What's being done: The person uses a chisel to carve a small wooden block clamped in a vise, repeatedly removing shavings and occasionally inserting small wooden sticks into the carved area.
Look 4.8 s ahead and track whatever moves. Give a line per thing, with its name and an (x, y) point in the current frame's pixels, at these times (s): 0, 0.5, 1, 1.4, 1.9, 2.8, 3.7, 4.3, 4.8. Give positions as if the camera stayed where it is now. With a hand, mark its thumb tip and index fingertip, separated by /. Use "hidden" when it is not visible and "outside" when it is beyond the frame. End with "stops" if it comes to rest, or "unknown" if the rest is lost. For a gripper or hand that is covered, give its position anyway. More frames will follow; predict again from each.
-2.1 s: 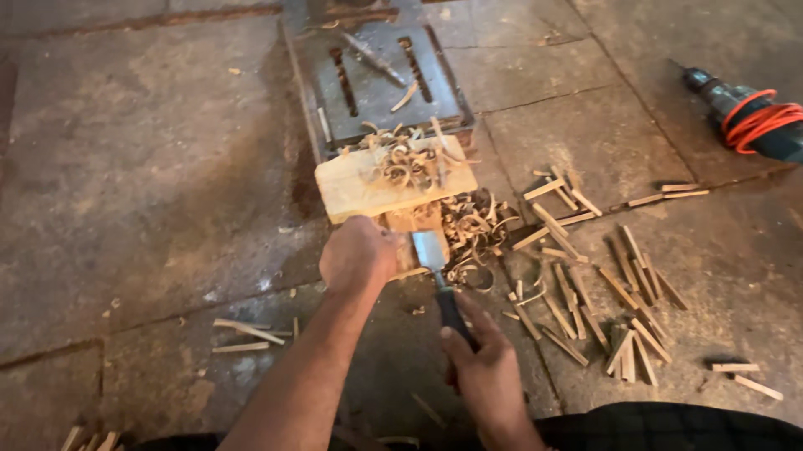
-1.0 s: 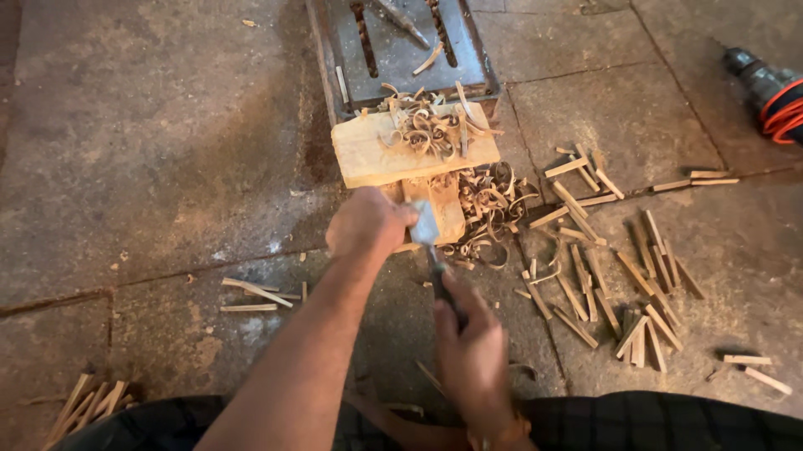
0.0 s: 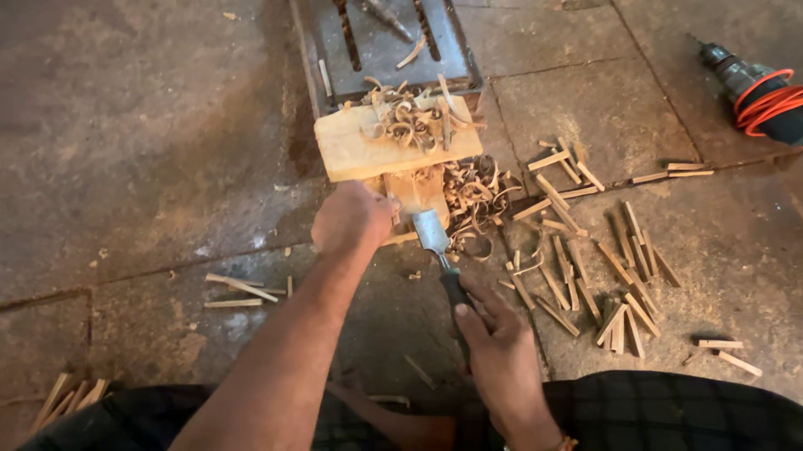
wide chisel with dark handle: (445, 267) (433, 276) (430, 280) (415, 241) (442, 236) (432, 276) (412, 233) (453, 250) (448, 250)
left hand: (397, 204)/(381, 209) (397, 205)/(381, 211) (406, 236)/(372, 237) (396, 205)/(372, 209) (395, 199)/(380, 202) (396, 203)/(382, 207) (395, 201)/(372, 205) (403, 206)/(386, 208) (396, 205)/(383, 209)
right hand: (458, 306)/(462, 282) (447, 320)/(452, 294) (440, 324)/(447, 297) (424, 282)/(430, 259) (451, 276)/(450, 250) (447, 320)/(450, 290) (422, 273)/(425, 254) (460, 285)/(463, 263) (454, 289)/(458, 261)

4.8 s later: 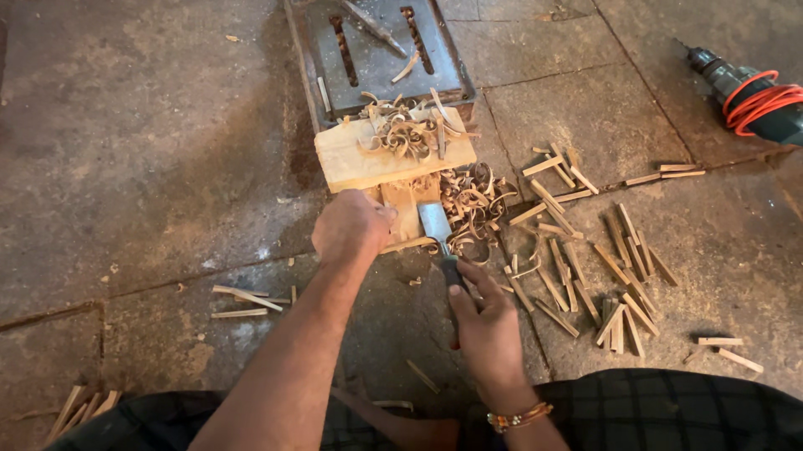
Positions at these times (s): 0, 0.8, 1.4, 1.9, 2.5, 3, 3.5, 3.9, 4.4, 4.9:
wide chisel with dark handle: (447, 256) (430, 281) (404, 241) (443, 264) (426, 262) (433, 264) stops
small wooden stick: (380, 197) (383, 197) (384, 187) (395, 196) (369, 191) (350, 188) hidden hidden hidden hidden
left hand: (395, 213)/(382, 217) (395, 216)/(379, 220) (387, 208)/(370, 213) (395, 211)/(380, 218) (427, 205)/(430, 212) (354, 207)/(358, 194) (293, 260)/(292, 255) (317, 273)/(311, 269) (328, 276)/(319, 261) (349, 275)/(338, 259)
right hand: (453, 293)/(456, 265) (445, 322)/(448, 298) (409, 263)/(415, 245) (441, 306)/(456, 282) (437, 312)/(449, 300) (452, 295)/(456, 292) (641, 156)/(635, 150) (653, 270)/(663, 279) (631, 267)/(645, 275) (610, 255)/(616, 260)

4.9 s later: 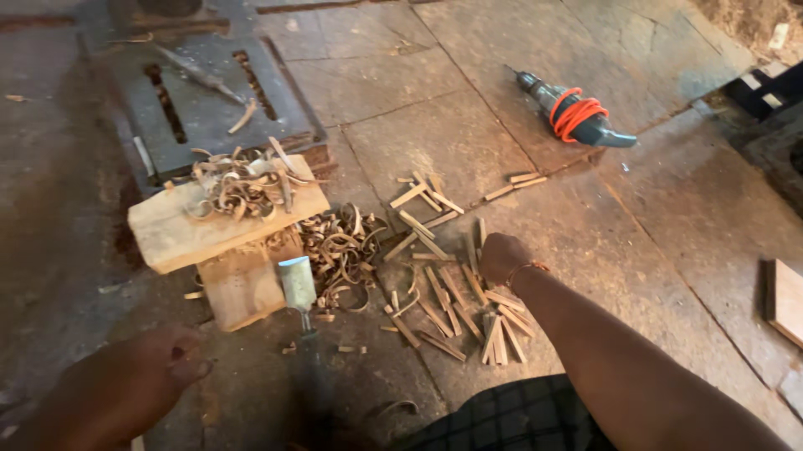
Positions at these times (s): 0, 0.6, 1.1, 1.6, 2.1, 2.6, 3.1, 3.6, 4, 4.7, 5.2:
wide chisel with dark handle: (306, 326) (306, 326) (306, 326) (311, 325) (318, 322) (293, 353) (294, 353) (283, 353) (262, 305) (306, 319) (301, 351)
small wooden stick: hidden (377, 240) (286, 310) (227, 273) (227, 266) (227, 266) (224, 267) (231, 277) (226, 250) (233, 263) (241, 274)
left hand: (201, 364)/(191, 345) (268, 321)/(269, 289) (276, 315)/(274, 304) (234, 306)/(227, 300) (238, 310)/(238, 283) (224, 308)/(237, 278) (225, 310)/(236, 283) (255, 325)/(231, 332) (238, 275)/(222, 277) (250, 280)/(236, 285) (250, 277)/(236, 287)
right hand: (487, 267)/(494, 269) (385, 258)/(374, 251) (314, 322)/(309, 305) (309, 373)/(325, 338) (323, 388)/(336, 350) (309, 411)/(316, 364) (311, 412)/(318, 367) (295, 415)/(302, 373) (267, 344)/(274, 315) (314, 369)/(324, 331) (313, 400)/(324, 360)

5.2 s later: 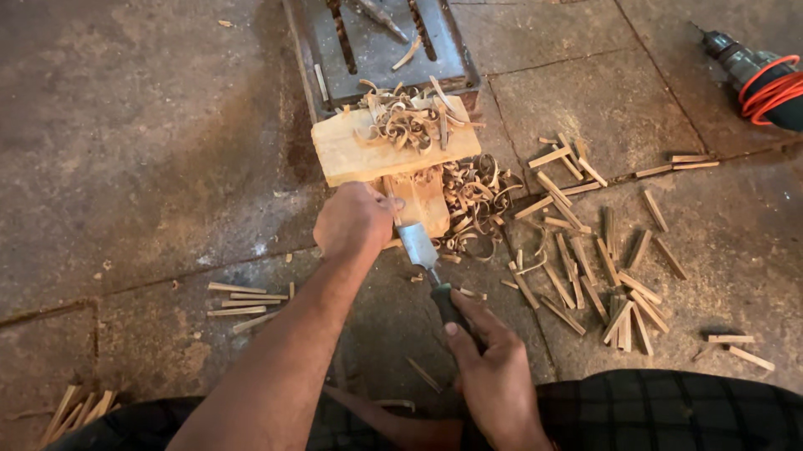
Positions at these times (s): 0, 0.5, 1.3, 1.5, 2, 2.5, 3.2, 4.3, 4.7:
wide chisel with dark handle: (435, 281) (430, 283) (416, 229) (442, 231) (447, 263) (429, 281) (427, 280) (449, 247) (448, 254)
small wooden stick: (391, 200) (392, 204) (387, 170) (387, 175) (388, 188) (386, 191) (389, 199) (385, 191) (383, 191)
left hand: (400, 204)/(384, 212) (403, 220)/(375, 240) (389, 190)/(370, 198) (401, 205)/(379, 202) (400, 208)/(385, 214) (396, 201)/(381, 207) (403, 225)/(375, 238) (402, 204)/(380, 207) (397, 208)/(384, 212)
right hand: (446, 324)/(455, 293) (443, 331)/(450, 302) (429, 264)/(432, 240) (453, 271)/(454, 246) (454, 308)/(461, 276) (444, 331)/(450, 292) (441, 330)/(448, 295) (454, 286)/(459, 255) (455, 298)/(463, 266)

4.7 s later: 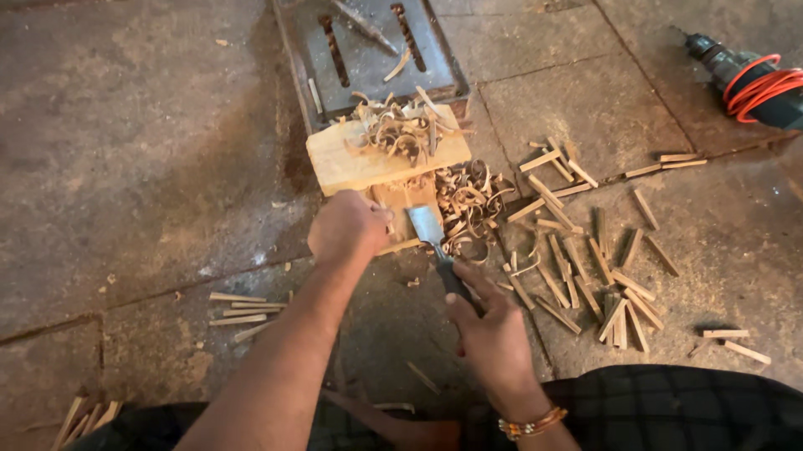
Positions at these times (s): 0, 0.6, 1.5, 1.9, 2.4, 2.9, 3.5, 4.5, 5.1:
wide chisel with dark handle: (442, 258) (423, 283) (402, 237) (436, 257) (429, 279) (418, 280) (399, 242) (429, 272) (415, 275)
left hand: (391, 215)/(379, 219) (386, 215)/(365, 220) (374, 195)/(360, 205) (392, 213)/(378, 216) (387, 211)/(371, 215) (397, 241)/(372, 257) (385, 205)/(363, 216) (386, 211)/(370, 219) (393, 226)/(356, 227)
right hand: (449, 301)/(457, 269) (437, 333)/(442, 299) (414, 274)/(420, 248) (442, 302)/(450, 272) (442, 325)/(448, 295) (429, 325)/(435, 296) (406, 276)/(415, 252) (440, 318)/(446, 287) (422, 322)/(429, 293)

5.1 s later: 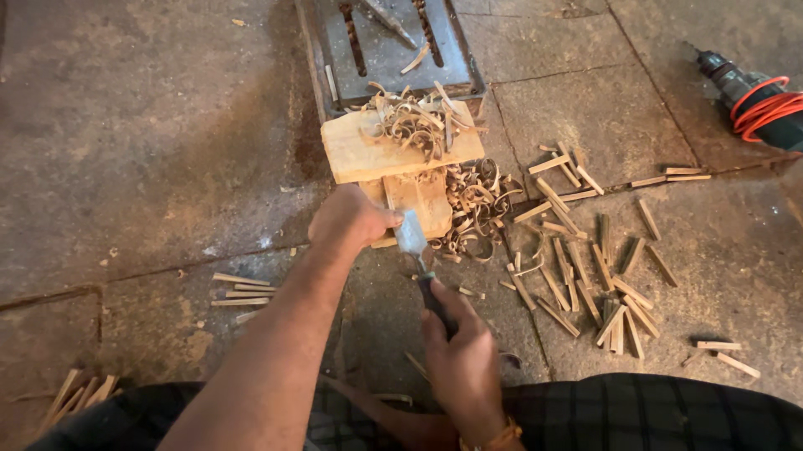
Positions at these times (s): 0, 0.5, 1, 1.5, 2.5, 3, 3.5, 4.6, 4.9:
wide chisel with dark handle: (422, 268) (409, 234) (440, 254) (433, 261) (433, 265) (439, 262) stops
small wooden stick: (389, 195) (389, 188) (389, 191) (427, 186) (400, 281) (313, 287) stops
left hand: (402, 218)/(365, 217) (399, 203)/(381, 213) (398, 206)/(375, 210) (424, 197)/(436, 152) (423, 249)/(416, 249) (336, 273)/(334, 263) (357, 261)/(345, 265) (469, 229)/(461, 220) (411, 222)/(403, 212)
right hand: (427, 314)/(435, 286) (413, 263)/(422, 238) (437, 300)/(452, 269) (432, 304)/(444, 279) (434, 304)/(444, 297) (608, 179)/(603, 178) (628, 260)/(639, 274) (513, 229)/(505, 226) (459, 293)/(471, 258)

